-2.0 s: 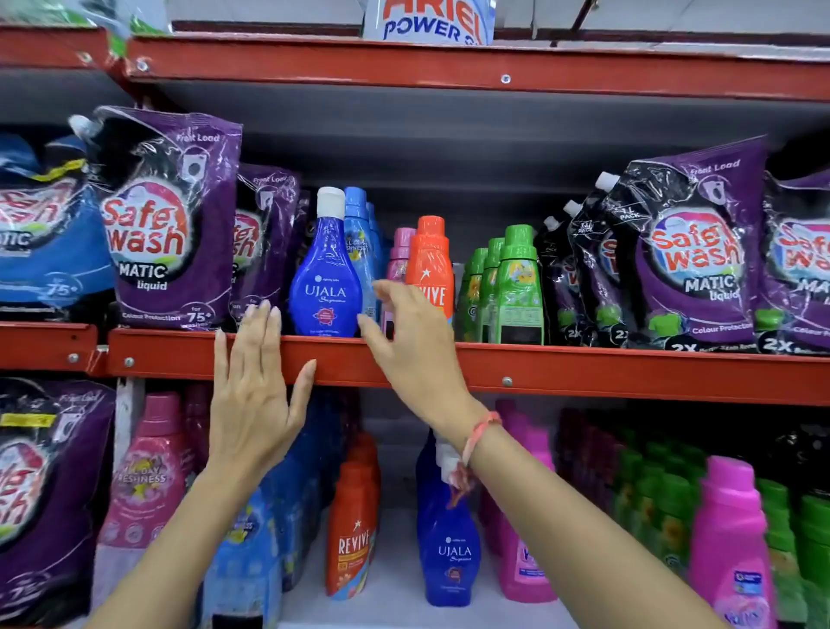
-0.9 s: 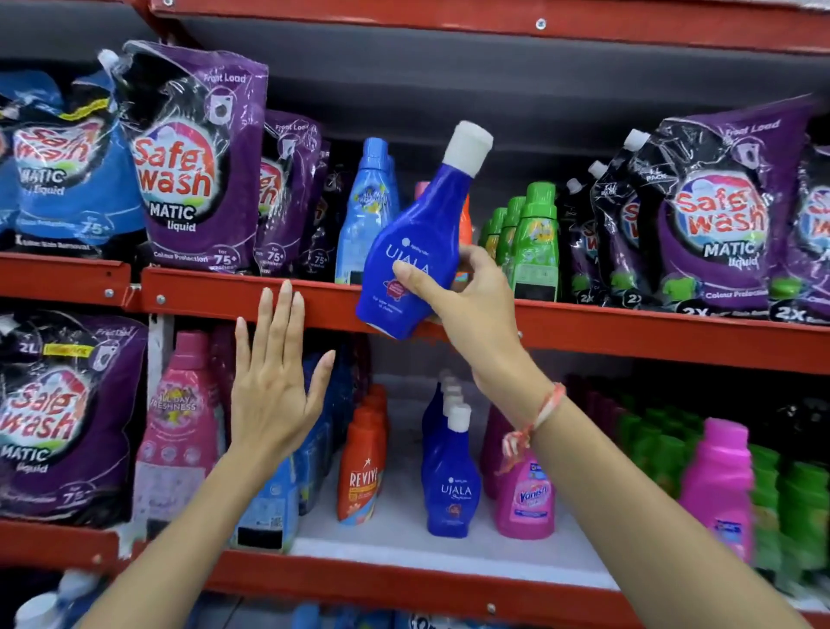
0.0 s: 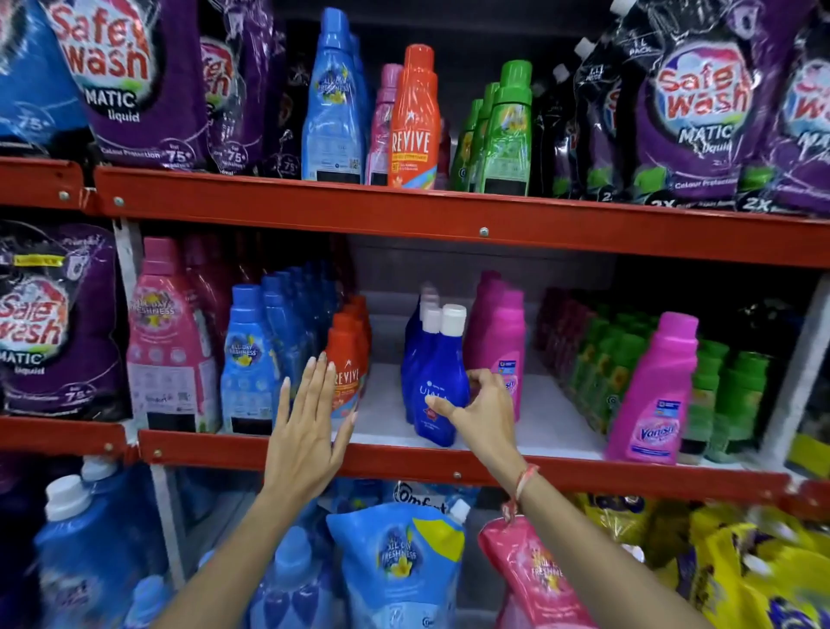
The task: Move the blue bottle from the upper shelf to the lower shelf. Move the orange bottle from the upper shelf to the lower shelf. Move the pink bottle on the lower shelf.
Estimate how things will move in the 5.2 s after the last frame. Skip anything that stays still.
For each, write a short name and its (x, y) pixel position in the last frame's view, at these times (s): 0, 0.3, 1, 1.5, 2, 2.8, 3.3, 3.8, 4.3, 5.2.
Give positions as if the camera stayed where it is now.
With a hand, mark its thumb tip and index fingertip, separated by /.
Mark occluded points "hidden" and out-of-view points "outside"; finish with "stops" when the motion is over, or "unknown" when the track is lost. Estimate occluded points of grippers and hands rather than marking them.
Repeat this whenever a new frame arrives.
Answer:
orange Revive bottle: (414, 122) (414, 122) (414, 122) (414, 122) (419, 119) (420, 236) (362, 379) (350, 388) stops
left hand: (351, 413)/(329, 366) (345, 422)/(320, 382) (356, 433)/(318, 385) (367, 446)/(316, 383) (366, 445)/(315, 386) (368, 445)/(317, 384) (370, 451)/(311, 388) (370, 451)/(313, 392) (370, 455)/(311, 392) (367, 456)/(307, 401)
right hand: (429, 398)/(461, 378) (433, 408)/(465, 386) (451, 336)/(456, 326) (421, 155)/(457, 135) (390, 141)/(416, 154) (406, 261)/(421, 247) (347, 399)/(375, 376) (336, 407)/(363, 382) (460, 397)/(463, 389) (616, 417)/(687, 420)

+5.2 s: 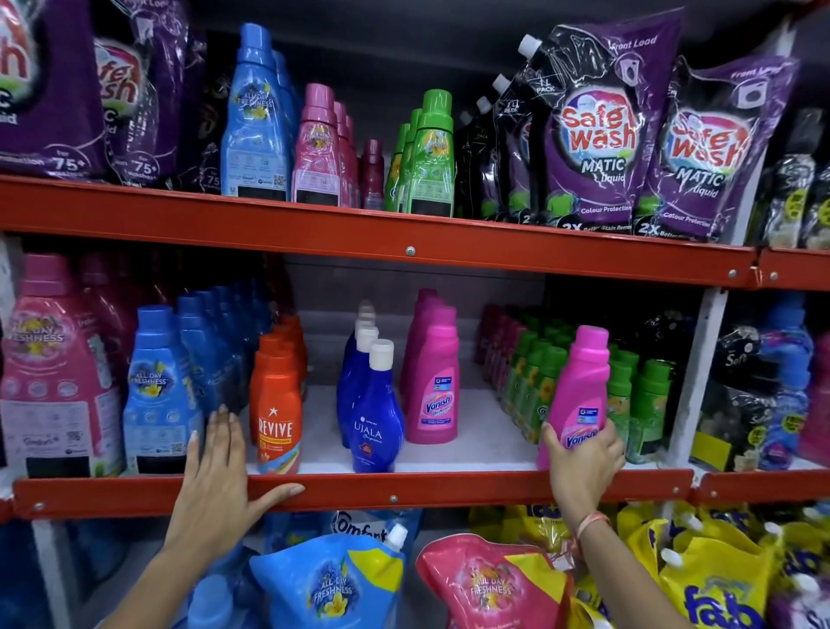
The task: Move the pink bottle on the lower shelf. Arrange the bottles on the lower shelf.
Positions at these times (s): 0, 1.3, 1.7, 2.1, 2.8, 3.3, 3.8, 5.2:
orange Revive bottle: (276, 416) (276, 416) (276, 416) (276, 416) (256, 420) stops
pink Vanish bottle: (578, 401) (455, 397) stops
left hand: (297, 487)/(231, 432) (298, 483)/(234, 439) (286, 439)/(235, 392) (218, 401)/(267, 408) (209, 405)/(257, 413) (309, 418)/(319, 407) (327, 394)/(352, 411) (435, 402)/(436, 427)
right hand: (545, 427)/(606, 426) (437, 415)/(472, 399) (320, 403)/(310, 403) (309, 394)/(289, 420) (288, 395)/(276, 416) (401, 421)/(384, 413) (410, 415)/(397, 436) (483, 395)/(456, 416)

